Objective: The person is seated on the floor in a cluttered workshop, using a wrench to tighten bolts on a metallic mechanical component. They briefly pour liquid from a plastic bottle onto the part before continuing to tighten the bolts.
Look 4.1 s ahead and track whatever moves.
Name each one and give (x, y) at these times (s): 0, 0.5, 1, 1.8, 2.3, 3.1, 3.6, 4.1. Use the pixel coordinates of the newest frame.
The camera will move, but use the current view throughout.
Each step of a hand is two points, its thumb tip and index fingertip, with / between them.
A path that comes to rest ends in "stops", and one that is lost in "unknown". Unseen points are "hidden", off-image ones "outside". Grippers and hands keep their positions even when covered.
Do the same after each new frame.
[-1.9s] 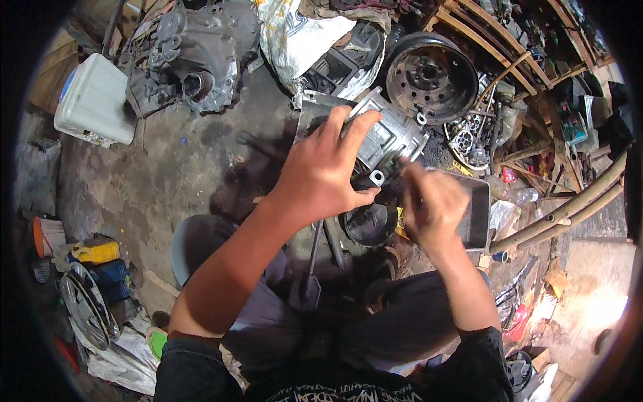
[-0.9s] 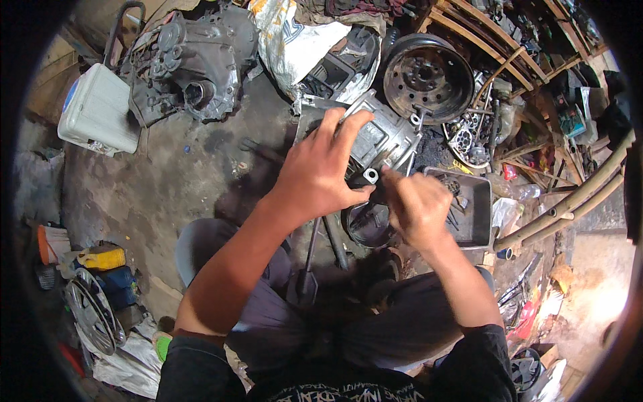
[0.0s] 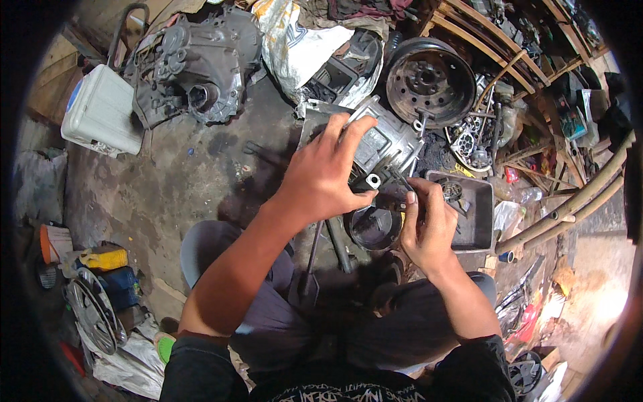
small thin dark hand tool: (403, 182) (388, 184) (390, 183) (396, 176) (390, 179) (395, 172) hidden hidden
right hand: (409, 196)/(408, 182) (394, 203)/(399, 196) (394, 192)/(402, 193) (398, 190)/(404, 187) (396, 199)/(400, 193) (400, 193)/(405, 183) (398, 194)/(405, 184) (395, 205)/(397, 195)

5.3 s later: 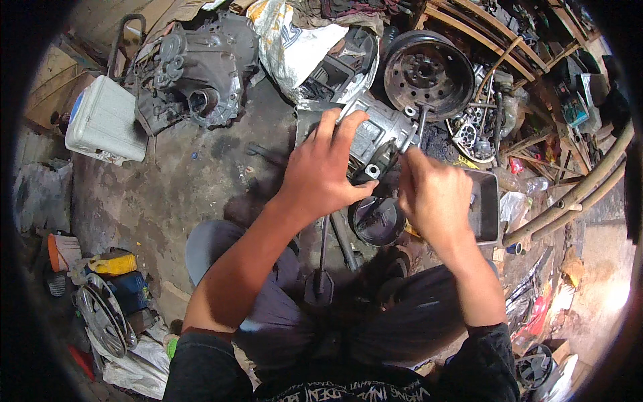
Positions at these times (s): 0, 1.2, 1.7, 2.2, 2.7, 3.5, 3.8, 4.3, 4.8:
small thin dark hand tool: (401, 153) hidden hidden hidden hidden (393, 189) (392, 190) hidden hidden
left hand: (366, 182)/(361, 114) (367, 184)/(362, 116) (367, 184)/(361, 115) (367, 185)/(360, 115) (369, 191)/(366, 125) (369, 195)/(370, 125) (368, 194)/(365, 126) (376, 147)/(361, 96) (383, 141)/(368, 95)
right hand: (403, 182)/(407, 170) (398, 195)/(402, 181) (396, 186)/(400, 176) (404, 201)/(404, 185) (411, 209)/(407, 194) (402, 215)/(401, 196) (404, 210)/(408, 205) (396, 196)/(402, 187) (389, 201)/(395, 193)

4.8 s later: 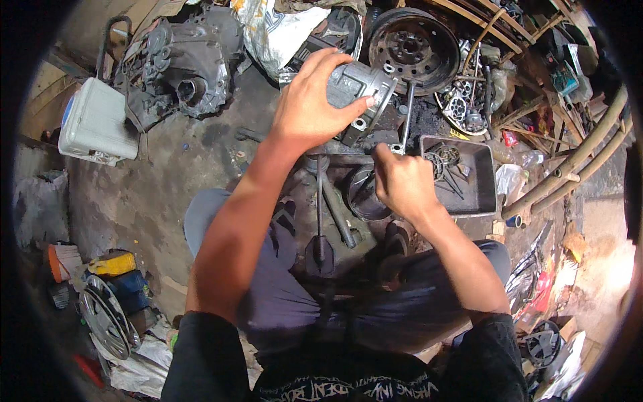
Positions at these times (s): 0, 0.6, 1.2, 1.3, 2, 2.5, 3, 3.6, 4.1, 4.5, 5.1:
small thin dark hand tool: hidden hidden hidden hidden hidden (394, 130) (398, 123) (380, 133) (378, 131) (383, 131) (383, 112)
left hand: (367, 101)/(349, 58) (369, 100)/(350, 58) (368, 100)/(349, 59) (368, 99)/(349, 59) (364, 100)/(347, 60) (352, 84)/(346, 61) (343, 50)/(356, 55) (346, 58)/(354, 58) (348, 60)/(351, 60) (360, 65)/(348, 60) (349, 60)/(350, 59)
right hand: (380, 165)/(385, 156) (384, 151)/(391, 146) (378, 153)/(386, 151) (378, 155)/(386, 154) (373, 159)/(380, 154) (395, 148)/(402, 139) (399, 130)/(399, 118) (385, 145)/(383, 137) (384, 144)/(383, 136) (391, 140)/(389, 132) (391, 124)/(387, 111)

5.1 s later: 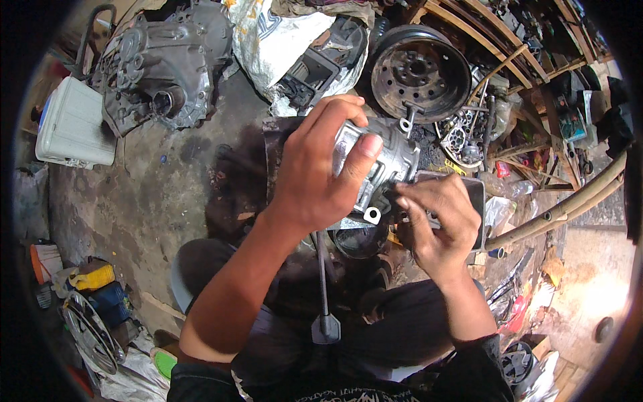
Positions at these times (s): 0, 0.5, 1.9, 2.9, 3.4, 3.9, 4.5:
silver metal compressor housing: (373, 167) (372, 166) (371, 163) (370, 165) (365, 153) (381, 158) (379, 167)
small thin dark hand tool: (393, 192) (378, 207) hidden hidden hidden hidden hidden
plastic bottle of dark liquid: hidden hidden hidden (395, 158) (467, 153) (495, 246) (405, 304)
left hand: (366, 134)/(363, 119) (367, 134)/(362, 119) (365, 136)/(351, 119) (373, 154)/(353, 118) (376, 199)/(355, 117) (369, 202)/(377, 119) (359, 207)/(370, 116)
right hand: (399, 204)/(399, 194) (386, 216)/(386, 204) (453, 146)/(443, 134) (380, 157)/(398, 151) (484, 141)/(490, 144) (526, 230)/(525, 218) (417, 272)/(409, 254)

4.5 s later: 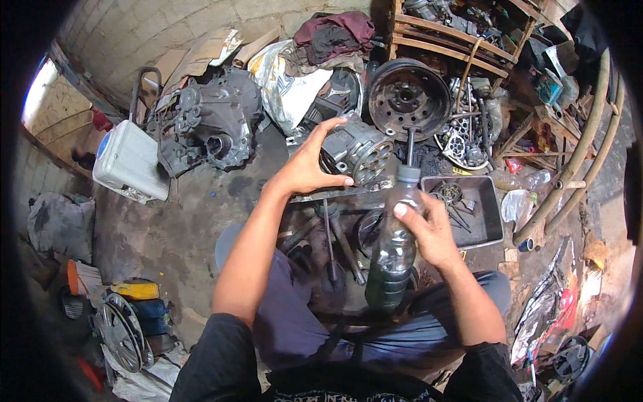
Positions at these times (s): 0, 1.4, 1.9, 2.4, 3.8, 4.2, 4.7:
plastic bottle of dark liquid: (395, 244) (384, 269) (391, 268) (393, 266) (378, 265) (385, 271) (387, 271)
left hand: (350, 180)/(344, 120) (327, 155)/(335, 136) (326, 155)/(335, 137) (329, 154)/(335, 138) (338, 155)/(339, 139) (337, 151)/(340, 138) (337, 148)/(338, 137)
right hand: (392, 209)/(389, 203) (365, 199)/(350, 218) (372, 196)/(353, 220) (376, 193)/(356, 214) (366, 210)/(356, 233) (371, 205)/(360, 234) (370, 204)/(355, 234)

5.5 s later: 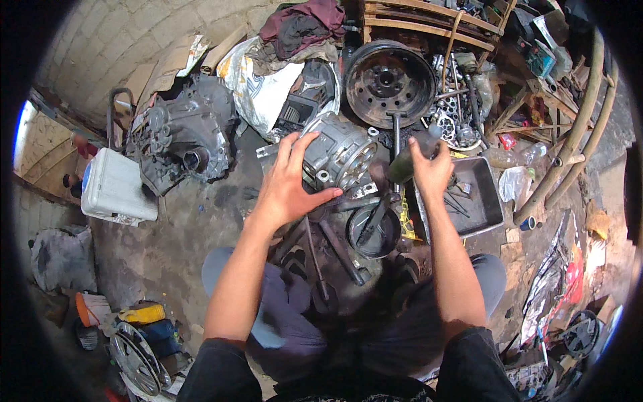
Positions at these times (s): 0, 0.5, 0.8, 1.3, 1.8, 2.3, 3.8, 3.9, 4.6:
plastic bottle of dark liquid: (413, 157) (389, 162) (383, 167) (385, 169) (387, 172) (389, 174) (389, 174) (389, 174) hidden
left hand: (333, 193)/(313, 132) (338, 194)/(311, 130) (335, 199)/(312, 134) (349, 197)/(312, 132) (344, 191)/(309, 129) (341, 193)/(313, 129) (340, 186)/(319, 129) (343, 189)/(319, 129) (346, 189)/(319, 135)
right hand: (413, 140)/(435, 143) (381, 161)/(398, 154) (374, 172)/(393, 164) (380, 165)/(398, 161) (384, 165)/(406, 167) (385, 176)/(412, 167) (383, 146)/(380, 142) (386, 151)/(382, 146) (376, 156)/(375, 148)

